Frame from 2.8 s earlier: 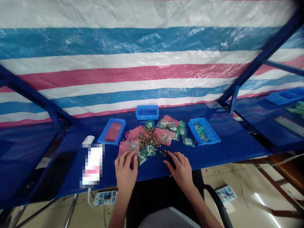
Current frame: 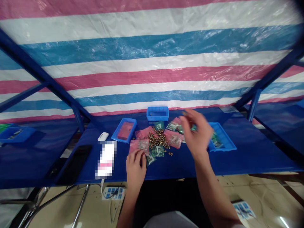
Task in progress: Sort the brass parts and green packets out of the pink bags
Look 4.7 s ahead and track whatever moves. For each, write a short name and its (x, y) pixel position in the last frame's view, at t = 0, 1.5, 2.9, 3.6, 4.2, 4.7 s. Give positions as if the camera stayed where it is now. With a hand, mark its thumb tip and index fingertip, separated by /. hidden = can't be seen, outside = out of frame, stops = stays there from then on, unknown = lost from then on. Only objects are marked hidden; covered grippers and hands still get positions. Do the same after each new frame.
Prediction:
small brass part: (171, 154) (171, 154) (171, 154) (171, 154) (170, 152) (163, 113)
right hand: (184, 124)/(186, 115) (200, 134)/(206, 122) unknown

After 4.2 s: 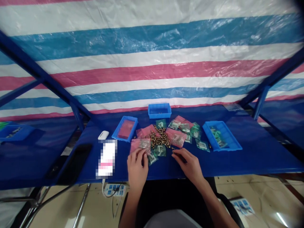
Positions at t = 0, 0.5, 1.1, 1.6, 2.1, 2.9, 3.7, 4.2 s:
small brass part: (173, 152) (165, 111) hidden hidden hidden hidden hidden hidden
right hand: (177, 156)/(175, 154) (177, 131)/(178, 120) (172, 150)/(171, 146) (177, 151)/(177, 152) (177, 154)/(174, 151) (172, 146)/(172, 143) (202, 147)/(209, 133) (173, 151)/(171, 147)

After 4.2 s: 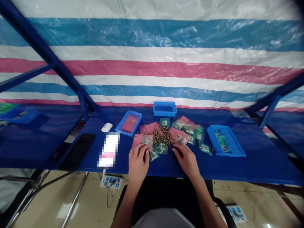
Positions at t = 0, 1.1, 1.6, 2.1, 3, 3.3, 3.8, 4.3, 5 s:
small brass part: hidden (173, 148) (181, 132) hidden hidden hidden hidden hidden hidden
small brass part: hidden (171, 150) (171, 150) (171, 150) (204, 115) hidden hidden hidden hidden
right hand: (175, 149)/(173, 146) (174, 149)/(174, 148) (179, 132)/(181, 129) (173, 145)/(172, 144) (195, 128)/(190, 116) (180, 138)/(179, 134) (177, 153)/(177, 154) (191, 153)/(189, 150) (194, 150)/(194, 145)

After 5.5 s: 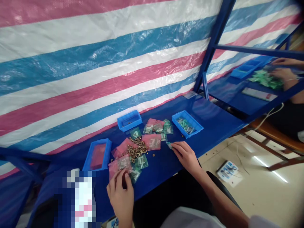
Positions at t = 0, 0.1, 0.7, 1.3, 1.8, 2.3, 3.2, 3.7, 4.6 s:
small green packet: (170, 144) (173, 139) (184, 124) (184, 124) hidden hidden hidden hidden hidden
right hand: (174, 149)/(170, 145) (179, 144)/(175, 140) (191, 126)/(186, 119) (153, 157)/(153, 156) (154, 154)/(153, 156) (142, 126)/(140, 115) (147, 155)/(144, 152) stops

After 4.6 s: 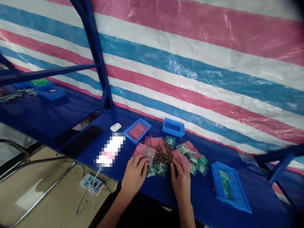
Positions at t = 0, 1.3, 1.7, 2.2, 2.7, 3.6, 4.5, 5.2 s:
right hand: (174, 166)/(174, 161) (192, 147)/(197, 140) (178, 162)/(177, 157) (173, 167)/(172, 164) unknown

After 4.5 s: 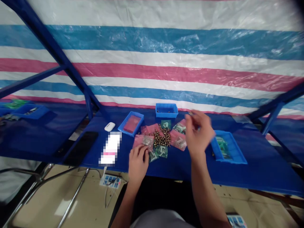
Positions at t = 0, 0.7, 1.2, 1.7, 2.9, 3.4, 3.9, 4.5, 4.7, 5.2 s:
right hand: (187, 121)/(190, 114) (171, 144)/(170, 139) (175, 143)/(173, 142) unknown

